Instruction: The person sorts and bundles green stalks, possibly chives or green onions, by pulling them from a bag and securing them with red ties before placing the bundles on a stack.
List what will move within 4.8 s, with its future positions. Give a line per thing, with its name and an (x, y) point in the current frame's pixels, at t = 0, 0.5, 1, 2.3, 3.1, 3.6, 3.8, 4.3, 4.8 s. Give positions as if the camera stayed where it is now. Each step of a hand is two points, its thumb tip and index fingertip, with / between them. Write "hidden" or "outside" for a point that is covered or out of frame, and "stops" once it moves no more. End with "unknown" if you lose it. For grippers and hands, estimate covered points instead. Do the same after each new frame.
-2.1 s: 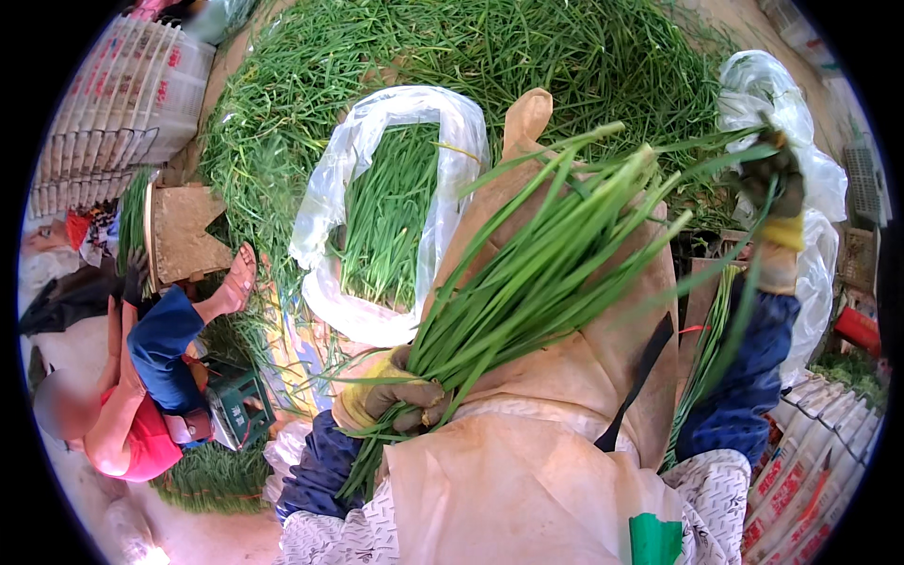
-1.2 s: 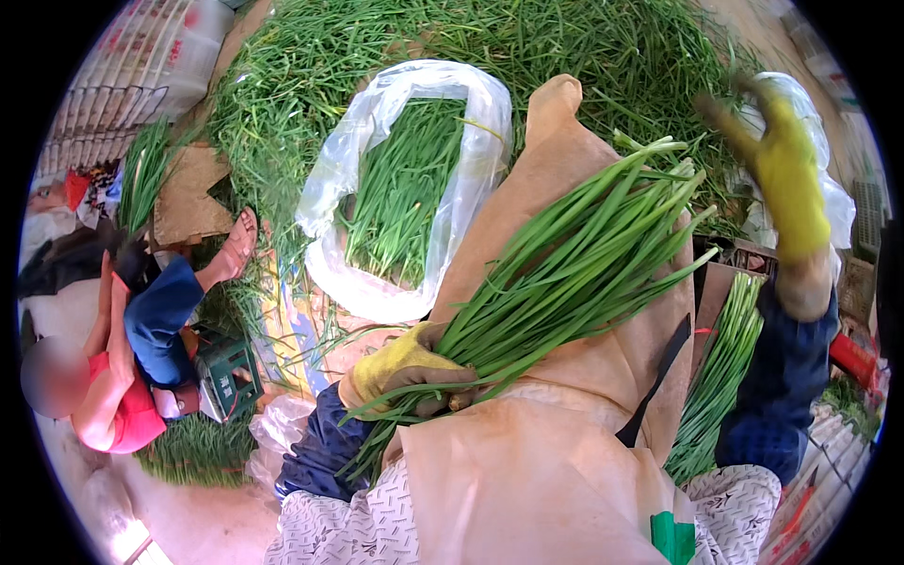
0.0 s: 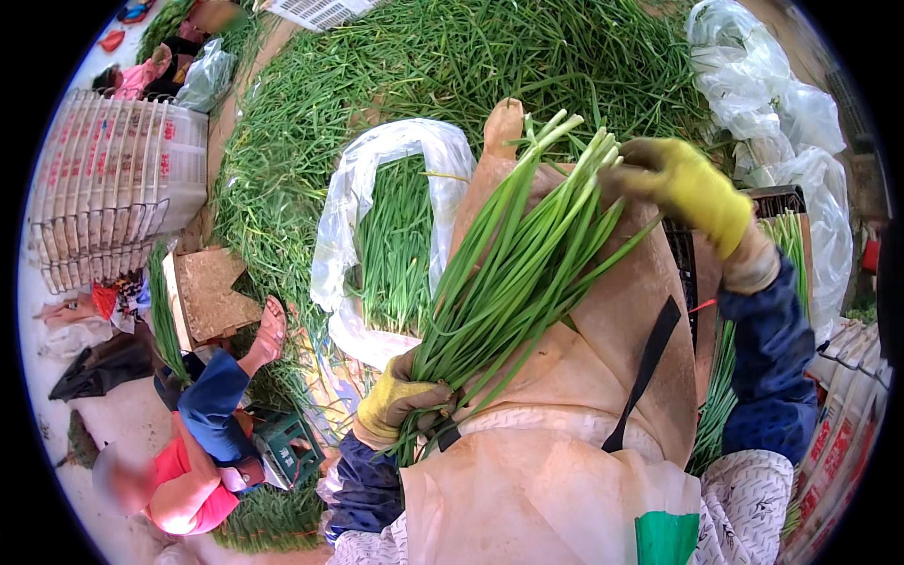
handful of green chives: (508, 275) (510, 282) (518, 295) (495, 275) (490, 270) (499, 271) (512, 267) (507, 272) (503, 270)
left hand: (450, 394)/(461, 366) (455, 393)/(462, 371) (450, 393)/(458, 369) (428, 376)/(455, 342) (436, 381)/(461, 346) (437, 382)/(463, 356) (444, 382)/(471, 359) stops
right hand: (624, 169)/(622, 154) (664, 100)/(669, 62) (570, 107)/(563, 88) (631, 175)/(621, 163) (575, 148)/(569, 148) (606, 133)/(599, 137) (699, 47)/(693, 49) (574, 127)/(577, 139) (622, 113)/(616, 102)

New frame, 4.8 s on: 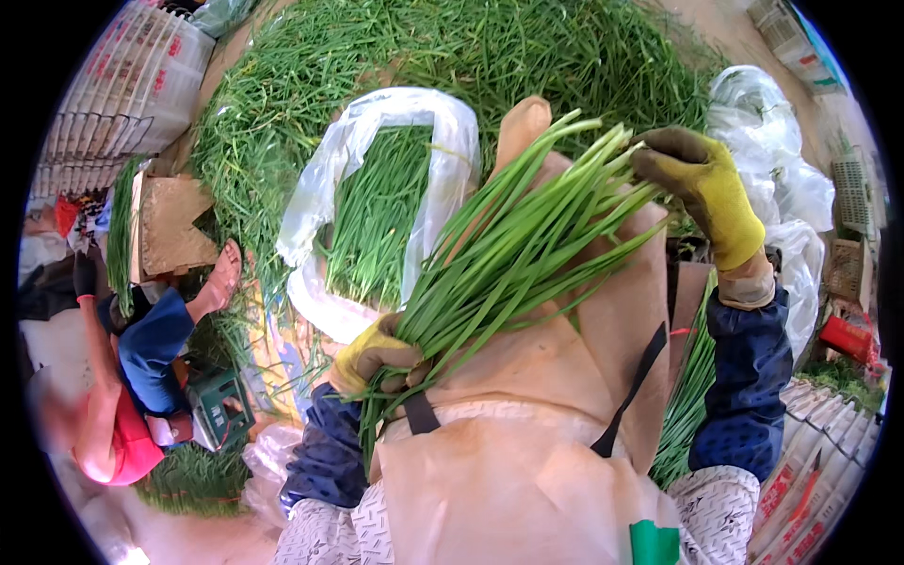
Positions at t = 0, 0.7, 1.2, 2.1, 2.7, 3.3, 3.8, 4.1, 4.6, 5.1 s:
handful of green chives: (501, 254) (475, 225) (660, 166) (730, 249) (705, 281) (734, 276) (733, 273) (717, 265) (675, 265) (669, 275)
left hand: (421, 359)/(450, 337) (421, 347)/(431, 303) (600, 244)/(627, 180) (638, 103)/(643, 115) (645, 96)/(645, 76) (608, 117)/(613, 96) (660, 134)/(660, 137) (609, 87)/(657, 82) (667, 120)/(692, 104) (693, 188)/(710, 146)
right hand: (656, 138)/(648, 127) (708, 269)/(671, 254) (689, 162)/(629, 149) (735, 324)/(693, 276) (690, 329)/(679, 323) (733, 343)/(707, 296) (723, 336)/(696, 290) (697, 332)/(684, 304) (650, 343)/(645, 310) (696, 153)/(679, 131)

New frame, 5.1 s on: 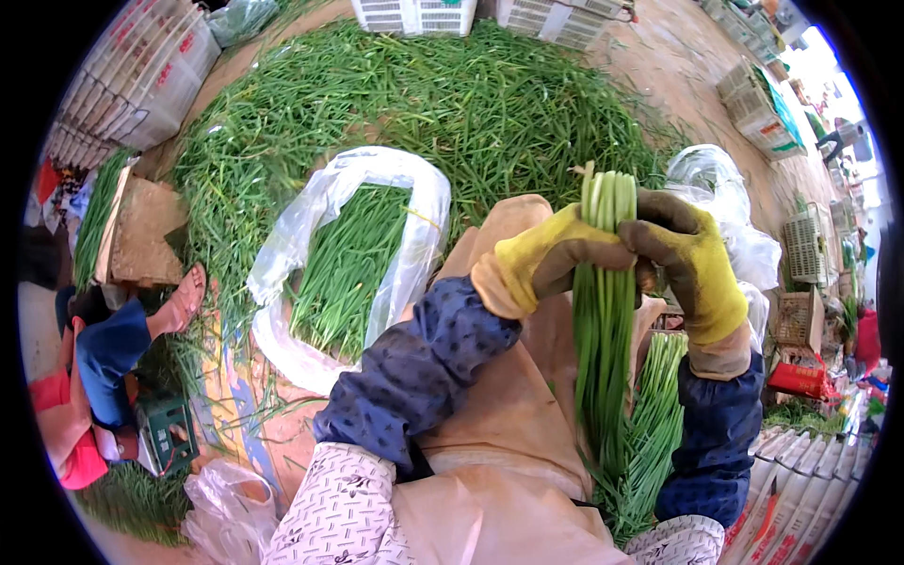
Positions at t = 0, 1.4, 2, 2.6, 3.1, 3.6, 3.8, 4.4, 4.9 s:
handful of green chives: (605, 332) (629, 369) (676, 396) hidden hidden hidden hidden hidden hidden
large bundle of green chives: (657, 410) (657, 410) (657, 410) (657, 410) (680, 414) (666, 422) (664, 421) (677, 413) (673, 424)
red plastic tie: hidden hidden (602, 373) (602, 373) (602, 373) (602, 373) (696, 391) (699, 387) (702, 383)
left hand: (625, 262)/(644, 226) (655, 273)/(669, 261) (726, 242)/(729, 240) (699, 378)/(702, 369) (713, 387)/(735, 376) (695, 392)/(689, 381) (700, 396)/(693, 382) (695, 378)/(694, 368) (697, 383)/(691, 373)
right hand: (630, 234)/(619, 216) (615, 396)/(655, 359) (660, 409)/(677, 398) (672, 418)/(697, 406) (683, 407)/(688, 402) (706, 391)/(706, 389) (700, 381)/(699, 382) (713, 373)/(722, 365) (612, 411)/(613, 405)

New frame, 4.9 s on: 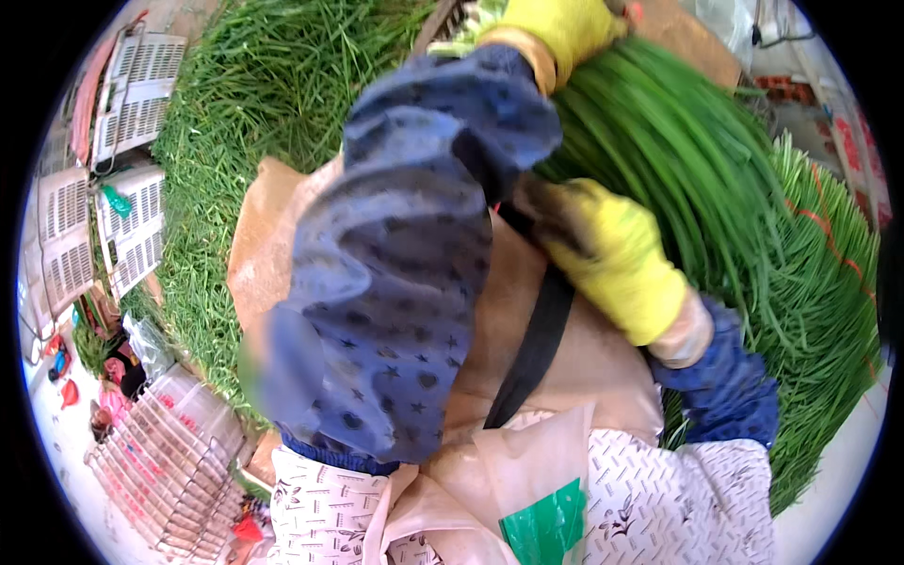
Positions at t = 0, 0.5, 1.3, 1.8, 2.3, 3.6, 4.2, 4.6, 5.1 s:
large bundle of green chives: (650, 134) (685, 133) (604, 163) (569, 184) (559, 191) (586, 177) (585, 170) (673, 176) (728, 194)
red plastic tie: (631, 14) (612, 51) (613, 85) (604, 107) (607, 115) (598, 131) (588, 118) (610, 127) (562, 93)
left hand: (622, 24)/(604, 20) (622, 62)/(613, 53) (600, 51)/(579, 49) (582, 34)/(566, 38) (588, 46)/(575, 41) (617, 71)/(586, 51) (604, 58)/(576, 47) (599, 139)/(581, 122) (565, 97)/(546, 88)
right hand: (542, 223)/(540, 209) (514, 193)/(501, 172) (590, 99)/(611, 35) (591, 98)/(615, 58) (598, 91)/(601, 61) (596, 90)/(581, 50) (572, 172)/(639, 77) (557, 181)/(617, 77) (555, 124)/(563, 79)

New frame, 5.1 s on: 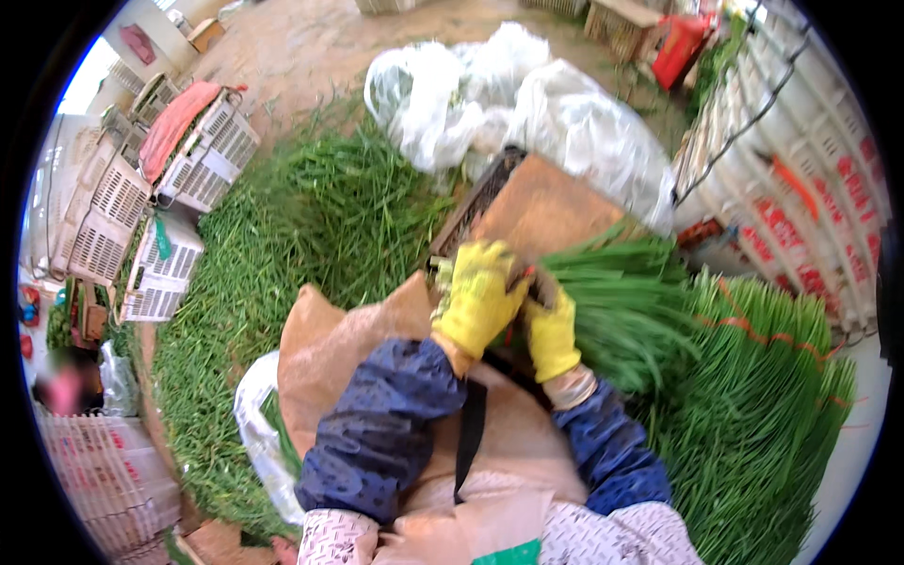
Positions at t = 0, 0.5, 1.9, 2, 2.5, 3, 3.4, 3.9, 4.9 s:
large bundle of green chives: (586, 299) (603, 295) (709, 206) (643, 194) (685, 252) (603, 308) (604, 296) (584, 293) (590, 310)
red plastic tie: (528, 274) (529, 292) hidden hidden hidden (560, 345) (555, 313) (522, 312) (542, 342)
left hand: (526, 275)/(515, 270) (516, 328)/(520, 257) (604, 306)/(580, 214) (573, 303)/(553, 232) (578, 316)/(560, 220) (538, 352)/(567, 282) (525, 347)/(549, 269) (540, 322)/(544, 257) (539, 336)/(541, 328)
right hand: (520, 293)/(527, 264) (530, 295)/(524, 292) (615, 299)/(607, 301) (590, 299)/(582, 306) (580, 316)/(576, 324) (555, 358)/(544, 348) (580, 303)/(570, 294) (546, 309)/(535, 308) (572, 353)/(552, 351)

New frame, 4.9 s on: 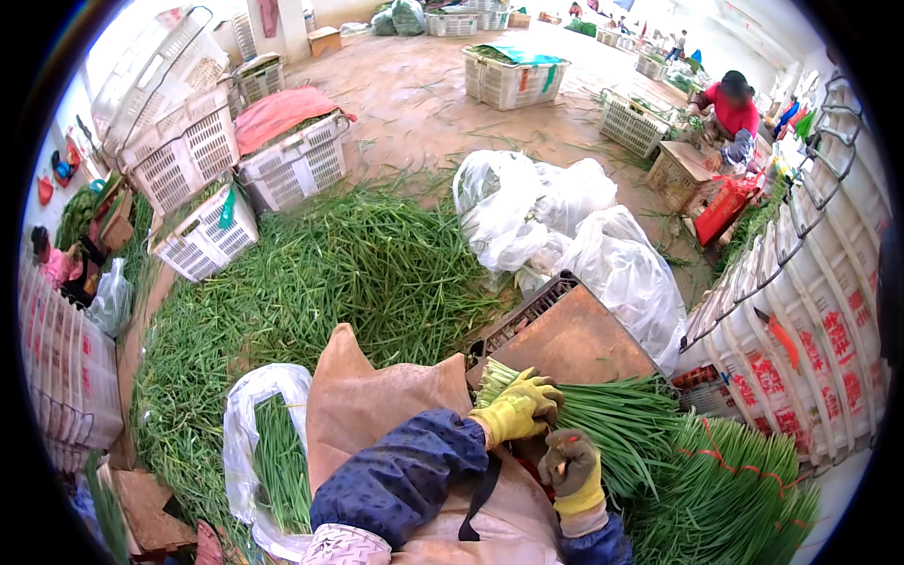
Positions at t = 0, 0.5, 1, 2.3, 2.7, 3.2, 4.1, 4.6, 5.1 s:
large bundle of green chives: (593, 417) (619, 401) (624, 398) (593, 397) (601, 400) (615, 375) (702, 392) (800, 421) hidden
red plastic tie: (551, 431) (576, 381) (572, 372) (555, 404) (546, 405) (577, 397) (781, 337) hidden hidden
left hand: (545, 428)/(549, 422) (547, 419)/(570, 365) (544, 414)/(570, 355) (535, 417)/(571, 365) (525, 400)/(567, 358) (588, 381)/(584, 392) (594, 216)/(630, 289) (391, 249)/(456, 249) (379, 242)/(424, 253)
right hand: (573, 444)/(557, 439) (607, 378)/(598, 374) (606, 364)/(595, 356) (582, 438)/(570, 427) (541, 441)/(532, 436) (580, 431)/(617, 418) (759, 367)/(769, 347) unknown

